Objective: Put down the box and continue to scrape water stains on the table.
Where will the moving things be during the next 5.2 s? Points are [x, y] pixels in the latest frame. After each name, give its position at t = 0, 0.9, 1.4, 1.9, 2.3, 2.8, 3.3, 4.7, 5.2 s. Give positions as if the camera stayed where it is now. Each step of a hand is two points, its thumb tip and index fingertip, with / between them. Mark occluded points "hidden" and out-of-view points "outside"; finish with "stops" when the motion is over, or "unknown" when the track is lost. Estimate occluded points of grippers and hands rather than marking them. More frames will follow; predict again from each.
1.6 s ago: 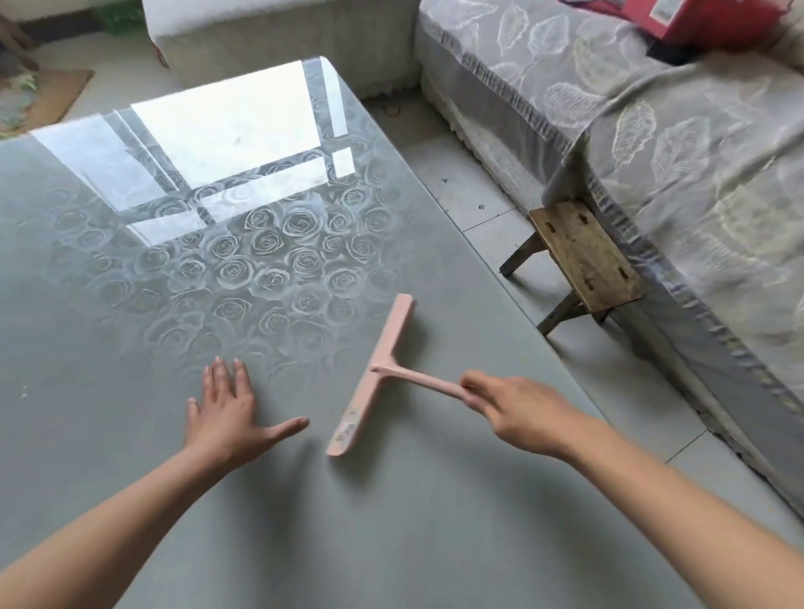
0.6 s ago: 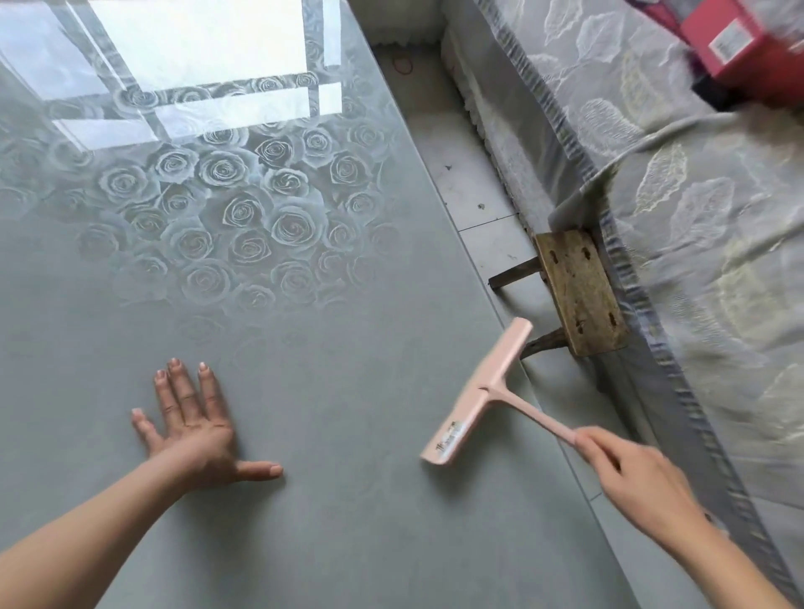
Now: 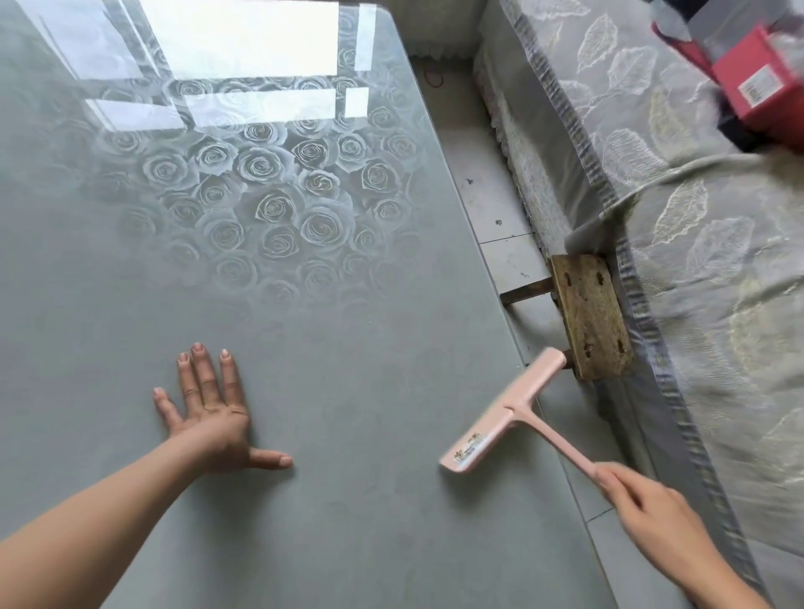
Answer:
pink squeegee with grey grip: [525, 414] [487, 349] [475, 288] [408, 257] [276, 245] [228, 250] [306, 294] outside outside
left hand: [301, 458]/[209, 355] [303, 458]/[210, 355] [301, 459]/[210, 354] [297, 458]/[209, 358] [297, 461]/[216, 357] [304, 451]/[220, 353] [200, 404]/[140, 333] outside outside
right hand: [596, 478]/[585, 486] [538, 400]/[532, 418] [540, 312]/[541, 331] [470, 255]/[477, 273] [342, 243]/[349, 259] [295, 250]/[301, 267] [364, 296]/[379, 316] outside outside

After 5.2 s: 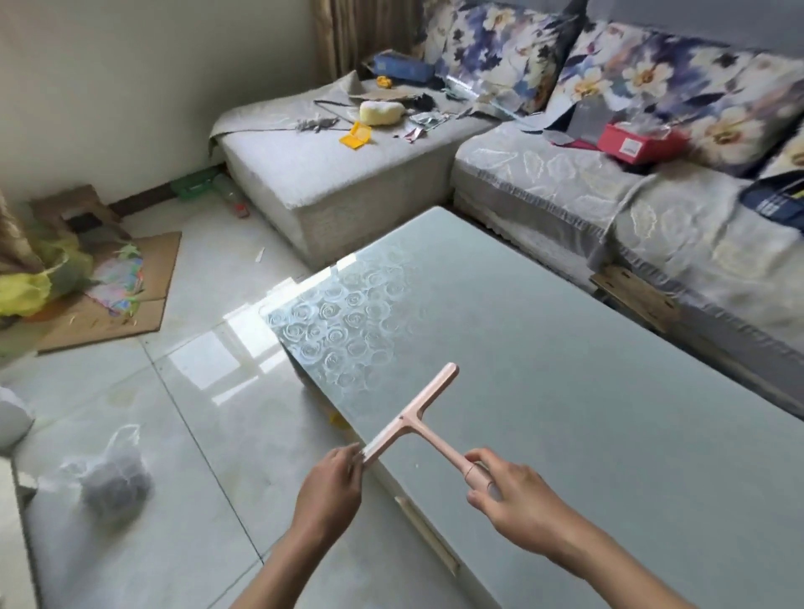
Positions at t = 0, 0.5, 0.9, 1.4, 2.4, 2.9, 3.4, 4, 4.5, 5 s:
pink squeegee with grey grip: [413, 423] [369, 348] [434, 299] [451, 349] [379, 316] [386, 350] [454, 288] [501, 323] [464, 369] [513, 254]
left hand: [361, 454]/[359, 437] [315, 373]/[329, 363] [370, 346]/[371, 329] [385, 340]/[387, 328] [320, 318]/[335, 309] [321, 315]/[342, 309] [348, 311]/[369, 309] [389, 322]/[413, 321] [404, 332]/[427, 335] [428, 304]/[447, 295]
right hand: [465, 484]/[461, 463] [399, 405]/[398, 375] [447, 331]/[447, 323] [453, 390]/[459, 375] [395, 343]/[391, 330] [406, 373]/[404, 368] [455, 312]/[451, 314] [498, 356]/[494, 354] [444, 397]/[461, 382] [512, 278]/[513, 276]

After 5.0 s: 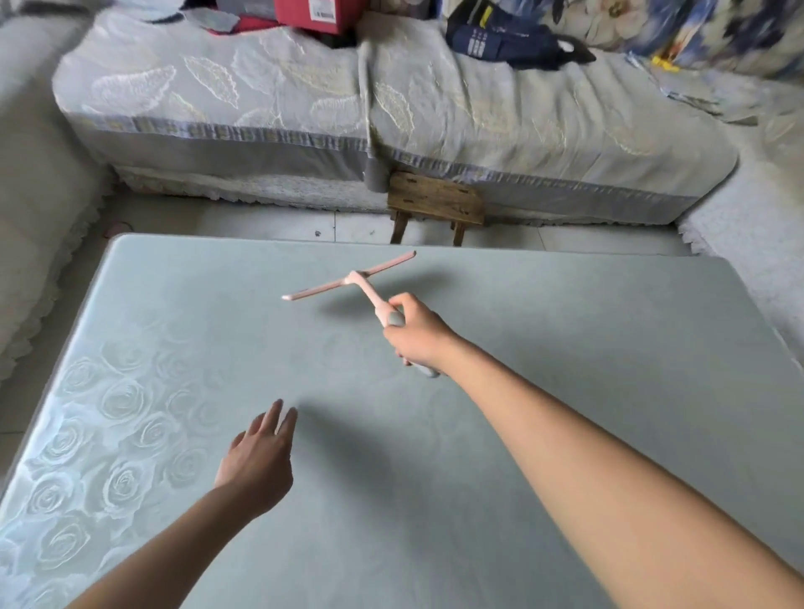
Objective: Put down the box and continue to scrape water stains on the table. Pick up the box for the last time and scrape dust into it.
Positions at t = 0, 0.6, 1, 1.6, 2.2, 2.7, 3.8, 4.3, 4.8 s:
pink squeegee with grey grip: [359, 280] [376, 365] [386, 360] [441, 574] outside outside hidden hidden hidden
left hand: [280, 445]/[292, 396] [287, 432]/[275, 372] [282, 437]/[272, 376] [282, 565]/[296, 489] outside outside unknown
right hand: [390, 323]/[385, 313] [430, 422]/[410, 397] [442, 428]/[426, 388] outside/[492, 606] outside outside unknown

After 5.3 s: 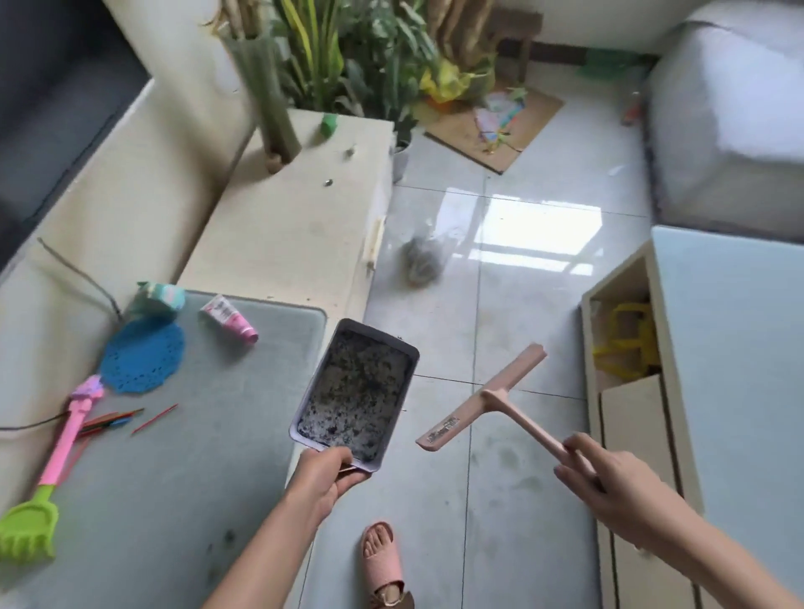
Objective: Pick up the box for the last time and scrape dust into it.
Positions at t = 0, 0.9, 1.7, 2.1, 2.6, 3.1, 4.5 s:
pink squeegee with grey grip: [499, 402] outside outside outside outside [759, 527] [762, 477]
rectangular tin box with dust inside: [356, 394] [688, 531] [686, 493] [688, 487] [688, 484] [690, 483] [676, 470]
left hand: [350, 466]/[354, 452] [668, 576]/[680, 578] [668, 535]/[679, 534] [671, 530]/[681, 528] [673, 531]/[681, 526] [681, 534]/[686, 528] [672, 520]/[678, 516]
right hand: [554, 470]/[569, 465] outside outside outside outside outside outside

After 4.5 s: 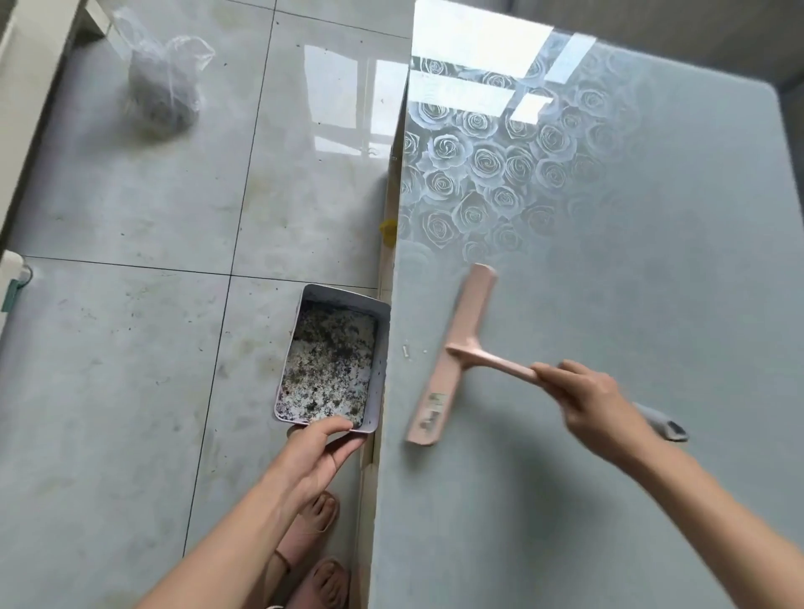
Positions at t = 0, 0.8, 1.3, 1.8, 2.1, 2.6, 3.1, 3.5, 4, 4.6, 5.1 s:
pink squeegee with grey grip: [472, 355] [420, 291] [443, 307] [494, 341] [485, 449] [455, 434] [503, 453] [472, 445] [436, 317] [500, 436] [466, 360]
rectangular tin box with dust inside: [333, 358] [332, 350] [334, 370] [330, 376] [333, 373] [332, 374] [333, 373] [332, 376] [328, 383] [326, 396] [330, 396]
left hand: [352, 426]/[352, 421] [359, 418]/[364, 411] [358, 440]/[361, 436] [353, 446]/[353, 442] [357, 443]/[355, 439] [357, 443]/[356, 438] [358, 440]/[353, 435] [361, 440]/[355, 436] [360, 444]/[351, 442] [355, 464]/[345, 459] [360, 463]/[357, 458]
right hand: [547, 385]/[526, 371] [503, 319]/[487, 304] [508, 351]/[501, 342] [552, 413]/[540, 395] [558, 483]/[536, 467] [524, 457]/[512, 447] [573, 469]/[560, 454] [545, 448]/[526, 436] [502, 376]/[461, 315] [577, 490]/[541, 446] [542, 391]/[504, 362]

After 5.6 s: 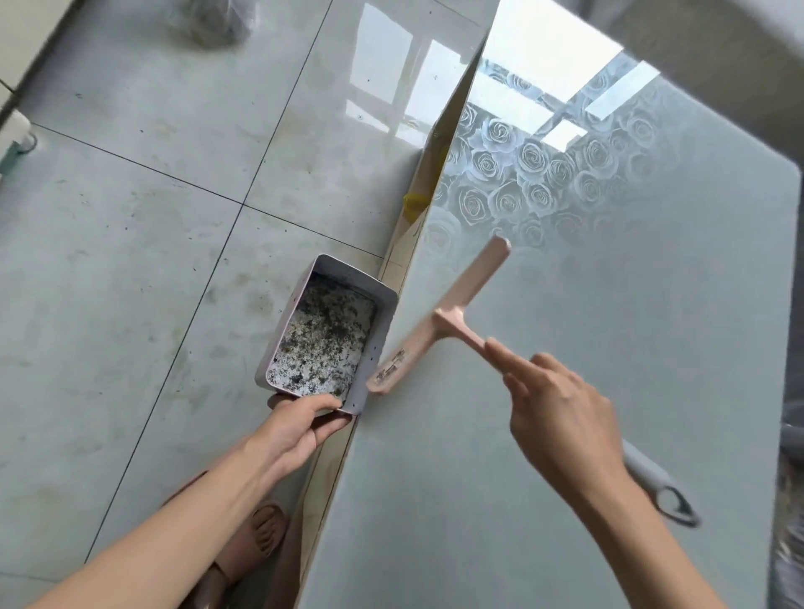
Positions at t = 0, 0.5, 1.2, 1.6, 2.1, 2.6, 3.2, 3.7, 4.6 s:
pink squeegee with grey grip: [454, 325] [455, 264] [440, 294] [484, 265] [451, 202] [522, 259] [481, 558] [471, 515] [423, 393]
rectangular tin box with dust inside: [329, 334] [335, 309] [334, 317] [337, 280] [347, 242] [352, 267] [318, 376] [314, 392] [309, 383]
left hand: [341, 404]/[341, 392] [343, 378]/[341, 370] [347, 386]/[346, 377] [348, 345]/[343, 332] [356, 307]/[357, 299] [358, 336]/[360, 330] [313, 450]/[317, 449] [314, 465]/[313, 466] [316, 456]/[317, 450]
right hand: [513, 377]/[481, 332] [503, 333]/[497, 331] [468, 367]/[481, 378] [535, 323]/[528, 324] [516, 239]/[499, 218] [532, 321]/[540, 284] outside [517, 596]/[506, 553] [460, 453]/[448, 428]

